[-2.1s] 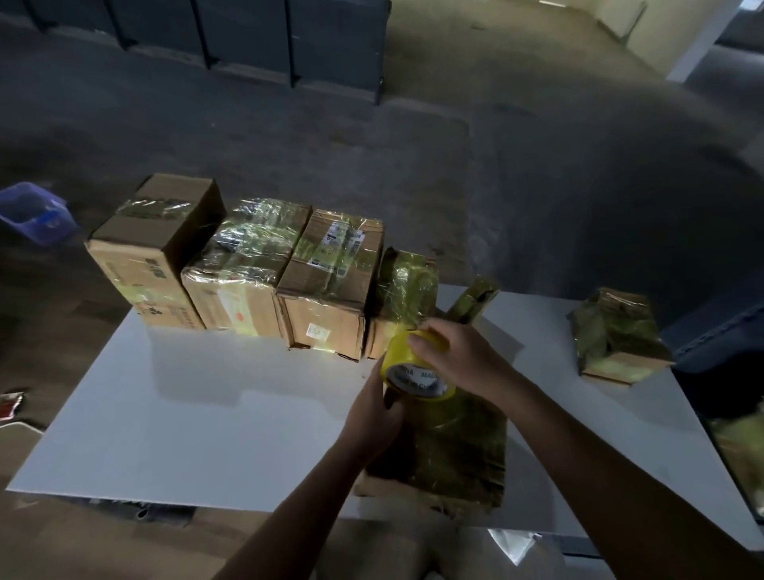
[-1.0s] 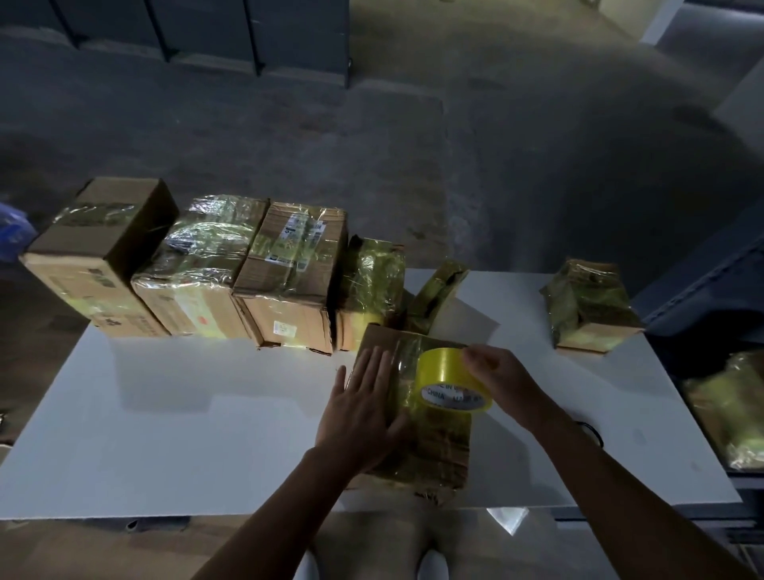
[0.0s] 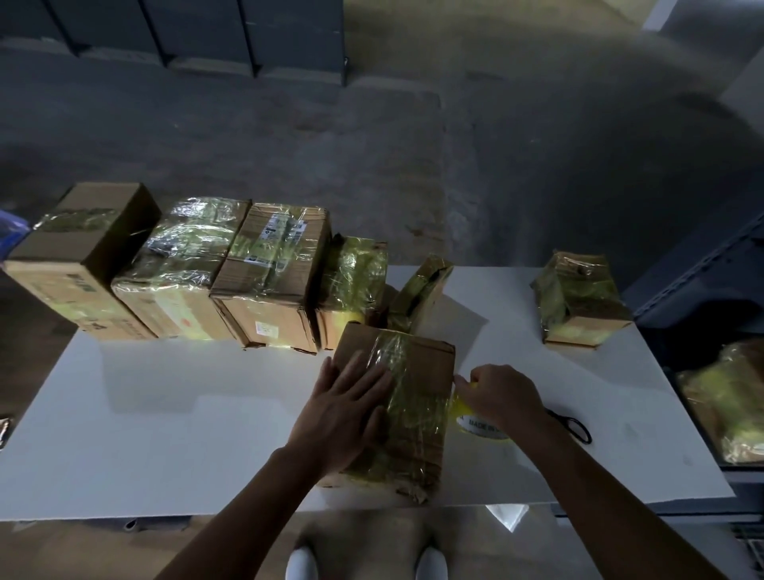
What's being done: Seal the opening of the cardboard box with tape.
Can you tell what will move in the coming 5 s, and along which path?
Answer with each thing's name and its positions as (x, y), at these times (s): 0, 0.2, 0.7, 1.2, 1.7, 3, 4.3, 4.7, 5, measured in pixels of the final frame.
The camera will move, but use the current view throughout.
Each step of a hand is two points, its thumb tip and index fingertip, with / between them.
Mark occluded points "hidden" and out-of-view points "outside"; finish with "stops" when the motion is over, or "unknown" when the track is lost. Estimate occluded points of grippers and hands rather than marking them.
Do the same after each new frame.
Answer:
creased cardboard box with shipping label: (392, 413) (387, 410) (377, 404) (363, 398) (374, 397) (418, 417) (406, 410) (384, 406) (387, 406)
yellow tape roll: (480, 416) (473, 416) (474, 413) (467, 415) (415, 334) (461, 359) (496, 406) (477, 367) (476, 367)
left hand: (383, 407)/(392, 367) (414, 414)/(401, 361) (435, 434)/(436, 376) (425, 435)/(424, 376) (385, 387)/(362, 338) (430, 391)/(406, 331) (479, 428)/(442, 359) (430, 366)/(430, 336) (459, 400)/(401, 343)
right hand: (456, 372)/(483, 397) (458, 371)/(481, 396) (455, 372)/(479, 399) (447, 369)/(475, 398) (404, 305)/(400, 310) (437, 316)/(466, 342) (473, 371)/(499, 389) (459, 332)/(485, 356) (450, 333)/(477, 352)

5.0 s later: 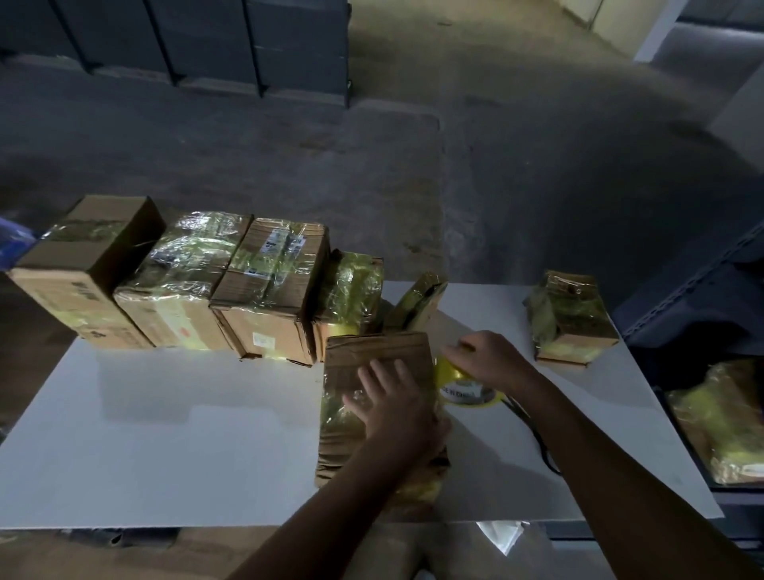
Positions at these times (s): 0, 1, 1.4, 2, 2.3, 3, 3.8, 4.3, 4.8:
creased cardboard box with shipping label: (380, 419) (368, 415) (416, 450) (422, 446) (403, 435) (397, 429) stops
yellow tape roll: (467, 381) (414, 349) (388, 375) (437, 392) (410, 377) (439, 377) (449, 384) (491, 394) (484, 414)
left hand: (450, 413)/(394, 357) (396, 380)/(373, 345) (369, 406)/(368, 366) (382, 413)/(375, 367) (349, 414)/(356, 366) (371, 410)/(337, 355) (423, 422)/(391, 368) (423, 424)/(391, 367) (420, 432)/(413, 391)
right hand: (443, 348)/(468, 366) (375, 315)/(407, 328) (374, 342)/(381, 350) (427, 354)/(451, 380) (394, 337)/(412, 360) (418, 341)/(447, 366) (444, 354)/(471, 381) (467, 366)/(509, 380) (455, 384)/(487, 404)

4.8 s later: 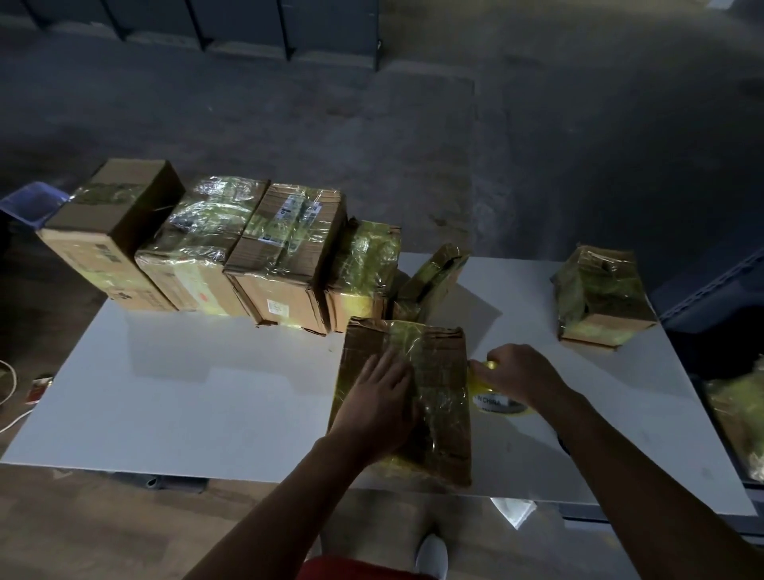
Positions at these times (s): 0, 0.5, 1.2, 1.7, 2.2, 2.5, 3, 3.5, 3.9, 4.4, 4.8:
creased cardboard box with shipping label: (402, 398) (398, 398) (397, 399) (378, 391) (370, 388) (371, 388) (357, 397) (359, 382) stops
yellow tape roll: (497, 392) (497, 396) (498, 395) (486, 371) (403, 332) (372, 329) (326, 327) (385, 341) (385, 341) (462, 349) (456, 371)
left hand: (427, 406)/(423, 365) (477, 412)/(452, 367) (481, 417)/(446, 346) (454, 396)/(414, 328) (370, 372)/(348, 316) (343, 374)/(336, 324) (330, 375)/(326, 327) (344, 360)/(318, 308) (376, 369)/(345, 315) (377, 370)/(341, 313) (375, 372)/(374, 327)
right hand: (469, 360)/(501, 382) (466, 364)/(494, 383) (470, 362)/(497, 384) (467, 336)/(499, 360) (401, 297)/(401, 309) (379, 298)/(372, 297) (347, 296)/(349, 317) (379, 295)/(410, 323) (407, 304)/(415, 338) (442, 311)/(480, 332) (440, 336)/(469, 353)

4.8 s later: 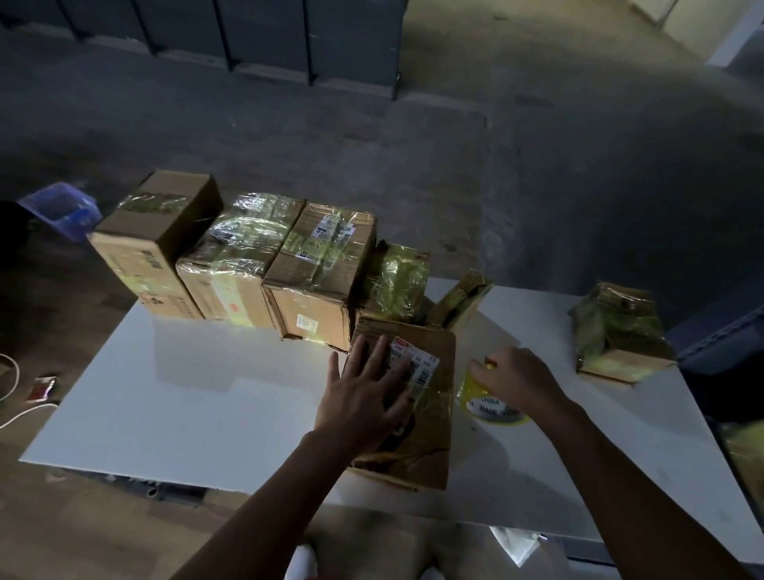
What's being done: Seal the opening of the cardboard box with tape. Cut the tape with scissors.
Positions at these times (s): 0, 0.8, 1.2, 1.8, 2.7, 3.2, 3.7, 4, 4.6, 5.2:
creased cardboard box with shipping label: (399, 401) (406, 401) (389, 394) (416, 404) (500, 378) (496, 378) (493, 382) (499, 386) (501, 387) (493, 381)
yellow tape roll: (492, 397) (501, 417) (488, 413) (498, 448) (536, 473) (533, 489) (533, 489) (533, 489) (533, 489) (528, 483)
black scissors: (586, 453) (586, 453) (586, 453) (586, 453) (586, 453) (586, 453) (584, 450) (578, 446) (572, 458) (585, 497)
left hand: (411, 393)/(409, 348) (485, 430)/(437, 356) (447, 409)/(431, 356) (469, 438)/(474, 382) (523, 424)/(556, 393) (506, 425)/(550, 390) (538, 440)/(561, 418) (556, 446)/(578, 432) (559, 453)/(581, 445) (529, 474)/(502, 449)
right hand: (471, 362)/(502, 380) (485, 373)/(503, 402) (482, 383)/(506, 407) (489, 422)/(498, 444) (535, 445)/(552, 475) (555, 445)/(554, 472) (601, 467)/(607, 459) (598, 464)/(599, 457) (575, 471)/(578, 485) (602, 535)/(593, 504)

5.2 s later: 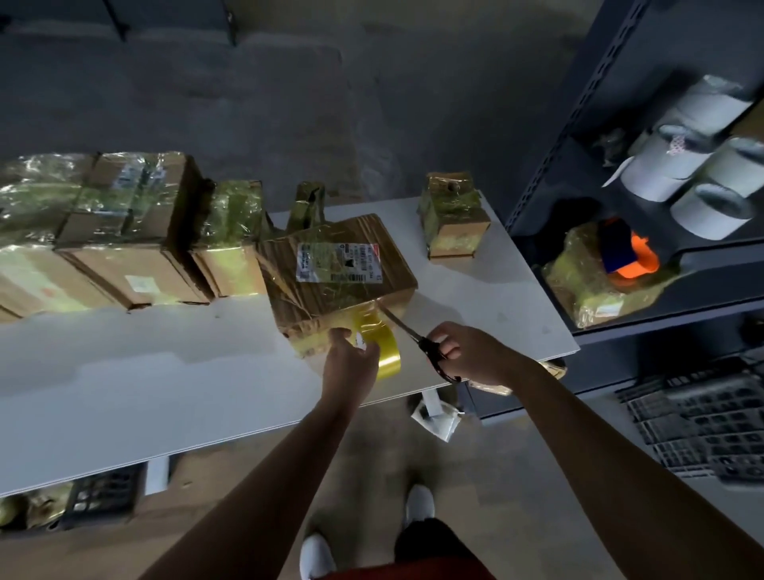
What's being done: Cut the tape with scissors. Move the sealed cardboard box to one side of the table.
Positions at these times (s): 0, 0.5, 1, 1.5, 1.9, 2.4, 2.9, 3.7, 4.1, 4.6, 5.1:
yellow tape roll: (380, 352) (379, 344) (384, 353) (384, 353) (382, 353) (381, 353) (384, 361) (447, 357) (453, 345) (449, 330) (444, 338)
black scissors: (424, 344) (435, 314) (440, 306) (414, 303) (413, 300) (412, 301) (428, 315) (486, 322) (474, 320) (465, 305) (480, 314)
left hand: (373, 341)/(351, 331) (388, 340)/(342, 321) (388, 351)/(339, 322) (390, 353)/(344, 320) (389, 353)/(337, 320) (388, 353)/(340, 318) (391, 357)/(339, 327) (448, 332)/(444, 340) (454, 327)/(420, 320) (435, 322)/(412, 324) (377, 285)/(372, 281)
right hand: (437, 366)/(428, 346) (450, 329)/(439, 314) (455, 322)/(446, 310) (422, 313)/(423, 312) (422, 313)/(418, 308) (424, 311)/(414, 305) (442, 328)/(432, 321) (487, 332)/(500, 338) (483, 331)/(490, 320) (478, 307)/(477, 304) (401, 262)/(398, 263)

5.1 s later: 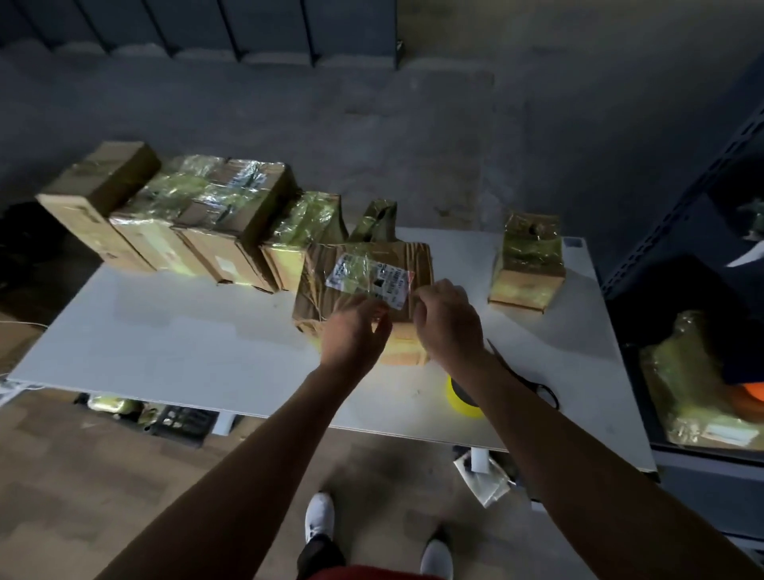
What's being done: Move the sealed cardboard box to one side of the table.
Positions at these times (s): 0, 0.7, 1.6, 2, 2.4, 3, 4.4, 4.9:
creased cardboard box with shipping label: (364, 297) (370, 292) (387, 343) (387, 342) (401, 318) (438, 268) (472, 237) (472, 237)
slim taped cardboard box: (375, 222) (375, 222) (375, 222) (375, 222) (375, 222) (375, 222) (364, 254) (341, 307)
left hand: (387, 316)/(386, 311) (405, 304)/(404, 292) (381, 292)/(374, 313) (365, 277)/(384, 306) (372, 262)/(386, 285) (420, 232)/(418, 239) (366, 280)/(348, 272) (347, 321)/(335, 285)
right hand: (420, 299)/(423, 300) (407, 307)/(430, 290) (388, 293)/(444, 265) (408, 297)/(404, 312) (401, 271)/(414, 289) (461, 233)/(465, 247) (366, 252)/(378, 247) (348, 306)/(351, 318)

